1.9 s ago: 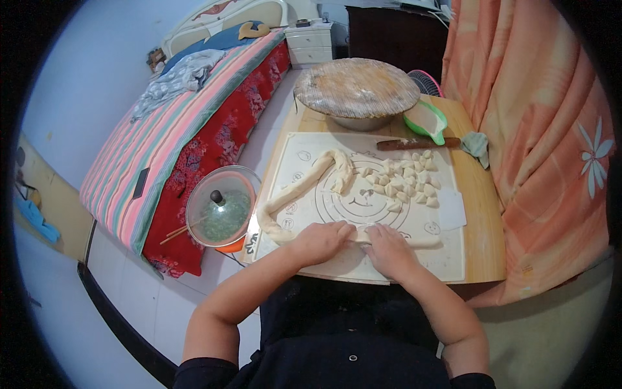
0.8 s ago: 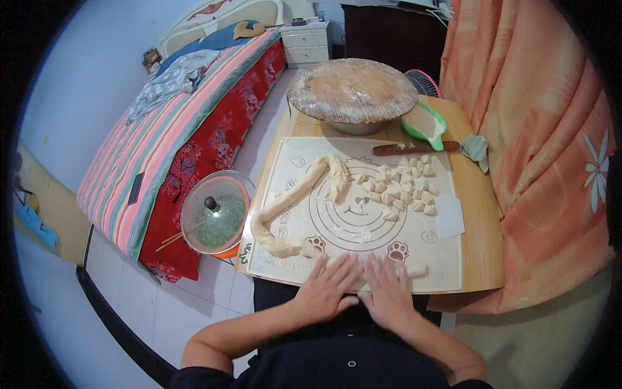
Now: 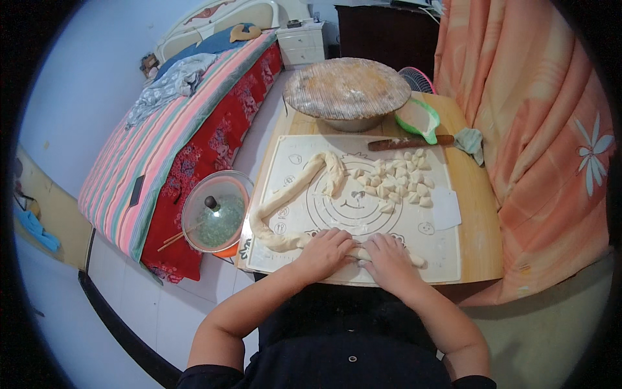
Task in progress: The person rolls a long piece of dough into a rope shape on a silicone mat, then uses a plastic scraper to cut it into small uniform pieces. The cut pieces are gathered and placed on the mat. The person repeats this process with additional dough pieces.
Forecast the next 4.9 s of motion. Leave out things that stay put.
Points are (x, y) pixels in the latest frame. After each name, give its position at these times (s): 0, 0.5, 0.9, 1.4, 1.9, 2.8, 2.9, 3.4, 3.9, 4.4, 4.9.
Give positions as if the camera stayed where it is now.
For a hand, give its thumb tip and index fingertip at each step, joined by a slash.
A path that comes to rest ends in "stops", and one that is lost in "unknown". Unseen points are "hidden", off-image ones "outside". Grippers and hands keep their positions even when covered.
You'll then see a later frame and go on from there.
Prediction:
white plastic scraper: (445, 209) (445, 209) (445, 209) (444, 204) (446, 228) (421, 234) (416, 233) (418, 228) (394, 222) (397, 238) (397, 221)
left hand: (350, 261)/(356, 243) (351, 259)/(350, 250) (303, 249)/(309, 236) (387, 265)/(397, 233) (411, 250)/(410, 242) (403, 252)/(403, 244) (402, 253)/(404, 245) (395, 241)/(391, 233) (390, 241)/(387, 234) (382, 253)/(381, 243) (372, 251)/(374, 238)
right hand: (364, 265)/(367, 245) (386, 266)/(395, 253) (401, 263)/(408, 249) (435, 219)/(460, 188) (445, 237)/(450, 231) (425, 240)/(432, 239) (418, 240)/(425, 238) (423, 230)/(432, 228) (405, 232)/(410, 228) (403, 242)/(413, 237) (404, 222)/(413, 220)

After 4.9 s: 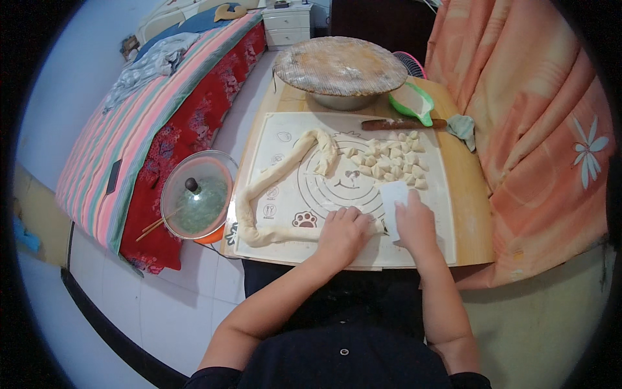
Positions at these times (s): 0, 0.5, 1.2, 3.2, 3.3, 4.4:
long dough rope: (243, 205) (243, 205) (242, 205) (245, 196) (246, 196) (256, 189)
white plastic scraper: (394, 202) (372, 205) (369, 215) (358, 188) (369, 184) (446, 198)
left hand: (366, 234)/(368, 220) (364, 227)/(362, 218) (356, 237)/(355, 227) (326, 238)/(325, 228) (325, 239)/(324, 230) (395, 221)/(409, 215)
right hand: (398, 203)/(407, 201) (378, 214)/(385, 210) (375, 222)/(384, 217) (364, 185)/(371, 180) (381, 178)/(387, 173) (452, 201)/(458, 185)

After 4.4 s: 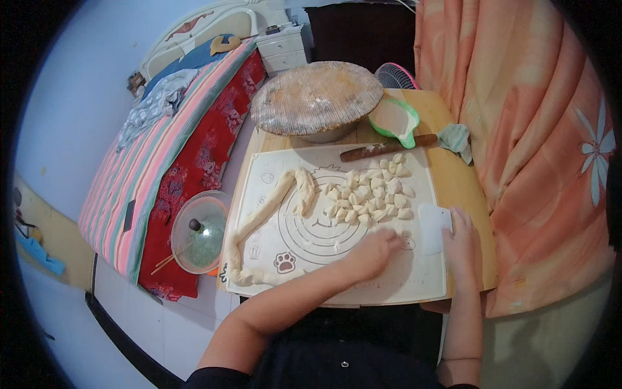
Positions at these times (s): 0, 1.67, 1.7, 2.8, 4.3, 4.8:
long dough rope: (243, 231) (236, 237) (238, 237) (278, 257) (279, 265) (285, 267)
left hand: (383, 254)/(399, 246) (281, 275)/(281, 255) (277, 280)/(278, 260) (306, 285)/(306, 269) (267, 267)/(273, 257) (282, 275)/(287, 250)
right hand: (447, 226)/(454, 207) (333, 234)/(327, 218) (323, 251)/(315, 232) (339, 283)/(340, 262) (359, 276)/(370, 262) (389, 276)/(392, 255)

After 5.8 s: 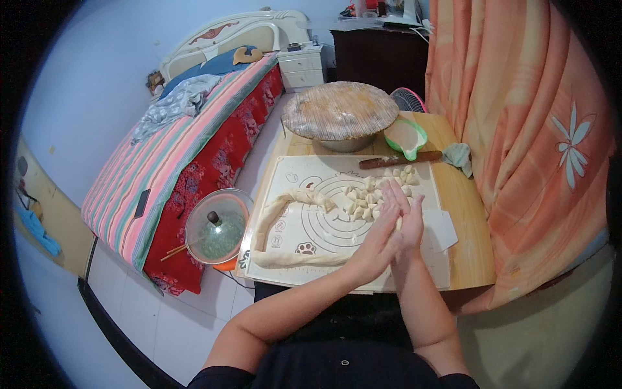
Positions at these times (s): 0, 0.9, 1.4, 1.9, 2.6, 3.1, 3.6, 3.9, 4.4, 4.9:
long dough rope: (270, 259) (259, 248) (265, 240) (294, 257) (313, 253) (288, 255) (274, 246) (289, 247) (266, 259) (267, 257)
left hand: (399, 233)/(393, 198) (351, 157)/(364, 176) (398, 209)/(394, 191) (290, 264)/(290, 249) (307, 261)/(306, 250) (273, 258)/(276, 248) (306, 269)/(315, 248) (287, 251)/(293, 232) (334, 257)/(329, 231) (336, 259)/(333, 231)
right hand: (420, 197)/(391, 183) (390, 182)/(375, 164) (348, 233)/(345, 232) (360, 276)/(360, 260) (332, 271)/(334, 250) (325, 275)/(336, 262) (323, 272)/(329, 258) (362, 244)/(367, 223) (373, 263)/(386, 233) (362, 259)/(371, 231)

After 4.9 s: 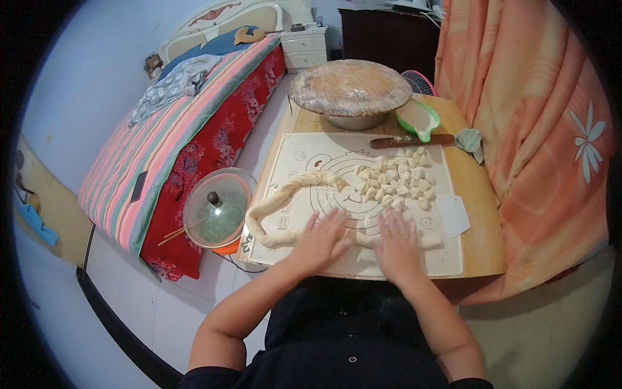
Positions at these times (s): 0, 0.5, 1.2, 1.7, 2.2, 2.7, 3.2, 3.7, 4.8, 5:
left hand: (347, 242)/(343, 213) (371, 260)/(362, 229) (415, 255)/(428, 224) (435, 207)/(428, 183) (408, 163)/(414, 158) (429, 191)/(422, 163) (398, 237)/(399, 204) (369, 252)/(376, 230) (313, 243)/(314, 224) (313, 251)/(318, 235)
right hand: (374, 243)/(383, 213) (372, 261)/(379, 231) (433, 241)/(438, 232) (451, 188)/(425, 173) (437, 198)/(405, 181) (453, 186)/(417, 168) (456, 174)/(440, 183) (413, 249)/(418, 229) (356, 251)/(355, 230) (352, 249)/(350, 234)

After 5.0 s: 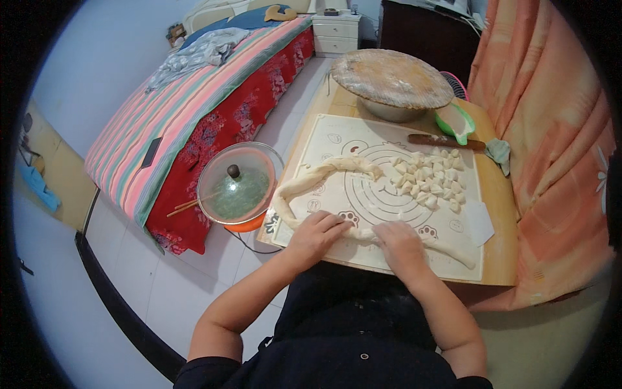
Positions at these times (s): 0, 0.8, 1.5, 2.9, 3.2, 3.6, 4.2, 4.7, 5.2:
long dough rope: (296, 225) (305, 233) (320, 220) (303, 224) (296, 221) (300, 221) (301, 225) (294, 218) (294, 218)
left hand: (339, 239)/(347, 223) (305, 232)/(310, 214) (299, 165)/(305, 147) (386, 252)/(385, 219) (393, 215)/(386, 187) (381, 247)/(381, 219) (360, 260)/(361, 231) (404, 224)/(400, 191) (400, 236)/(396, 200)
right hand: (380, 242)/(379, 226) (356, 248)/(356, 226) (333, 250)/(336, 231) (392, 247)/(402, 219) (396, 217)/(407, 189) (392, 242)/(403, 214) (425, 260)/(434, 235) (422, 230)/(435, 201) (422, 245)/(437, 220)

